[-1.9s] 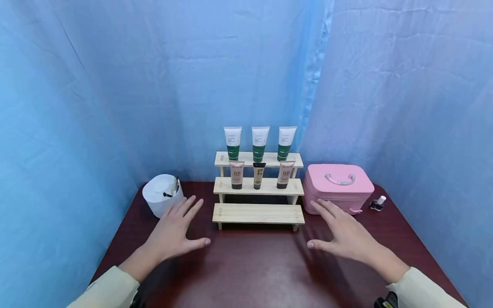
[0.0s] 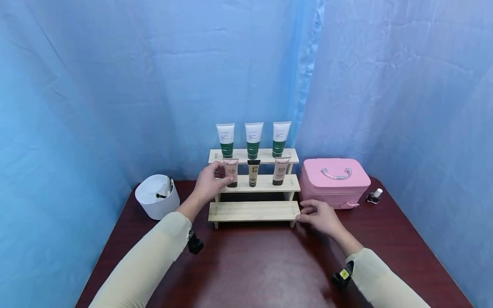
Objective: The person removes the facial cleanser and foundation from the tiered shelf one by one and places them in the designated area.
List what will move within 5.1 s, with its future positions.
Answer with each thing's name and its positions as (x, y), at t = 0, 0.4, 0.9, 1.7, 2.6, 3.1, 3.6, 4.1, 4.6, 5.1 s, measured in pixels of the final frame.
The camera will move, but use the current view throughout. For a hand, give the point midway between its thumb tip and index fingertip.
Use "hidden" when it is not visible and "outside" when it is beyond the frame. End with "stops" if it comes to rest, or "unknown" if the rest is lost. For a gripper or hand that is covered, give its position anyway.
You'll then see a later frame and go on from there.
pink BB cream tube: (231, 172) (231, 172) (217, 177) (190, 229) (192, 236) stops
left hand: (235, 172) (235, 173) (220, 180) (193, 227) (194, 233) (192, 234) (205, 211) (239, 182) (251, 173) (257, 172)

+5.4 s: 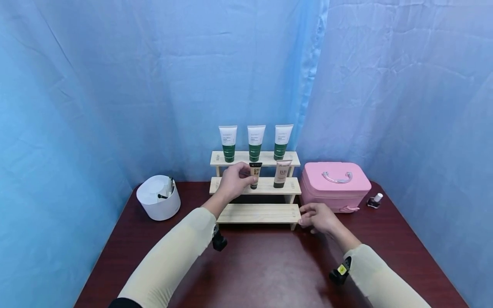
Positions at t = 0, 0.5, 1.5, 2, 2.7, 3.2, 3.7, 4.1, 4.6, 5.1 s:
slim beige and black foundation tube: (255, 175) (245, 178) (174, 233) (169, 238) (170, 242) stops
left hand: (259, 174) (249, 178) (179, 227) (174, 233) (173, 237) (175, 231) (228, 191) (265, 175) (281, 172) (285, 172)

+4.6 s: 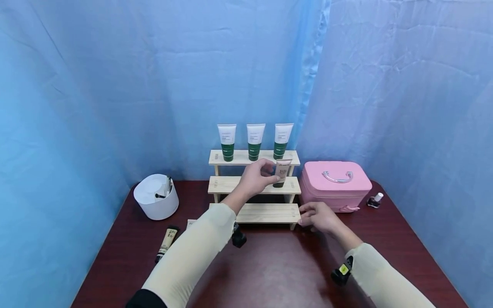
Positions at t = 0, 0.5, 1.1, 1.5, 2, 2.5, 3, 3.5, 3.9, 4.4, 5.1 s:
pink BB cream tube: (282, 173) (282, 173) (270, 175) (239, 179) (190, 204) (152, 232) (144, 241) (145, 244) stops
left hand: (280, 171) (285, 171) (274, 171) (243, 175) (196, 198) (158, 223) (149, 233) (148, 235) (146, 236) (170, 206) (218, 144)

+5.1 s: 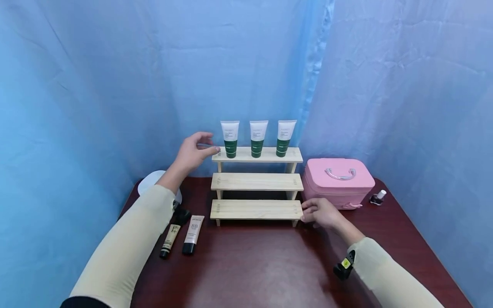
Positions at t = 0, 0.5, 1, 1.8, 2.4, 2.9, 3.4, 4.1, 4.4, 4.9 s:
white and green facial cleanser tube: (230, 139) (230, 139) (230, 138) (216, 164) (191, 233) (183, 277) (178, 289) (178, 290) (177, 290) (180, 286)
left hand: (221, 141) (234, 134) (233, 136) (220, 159) (196, 223) (188, 265) (182, 281) (180, 277) (179, 276) (200, 210)

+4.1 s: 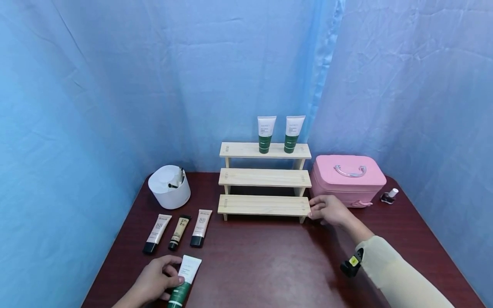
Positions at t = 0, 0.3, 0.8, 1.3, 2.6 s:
left hand: (187, 269) (187, 268) (208, 205) (253, 142) (268, 131)

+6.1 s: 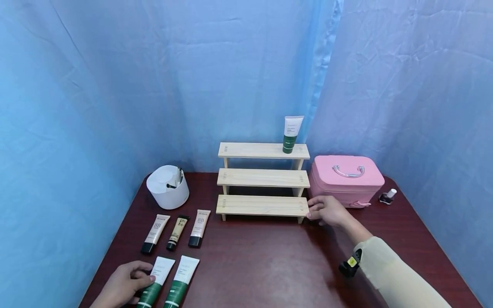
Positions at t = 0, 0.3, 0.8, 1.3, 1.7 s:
left hand: (160, 271) (159, 261) (200, 199) (259, 152) (277, 136)

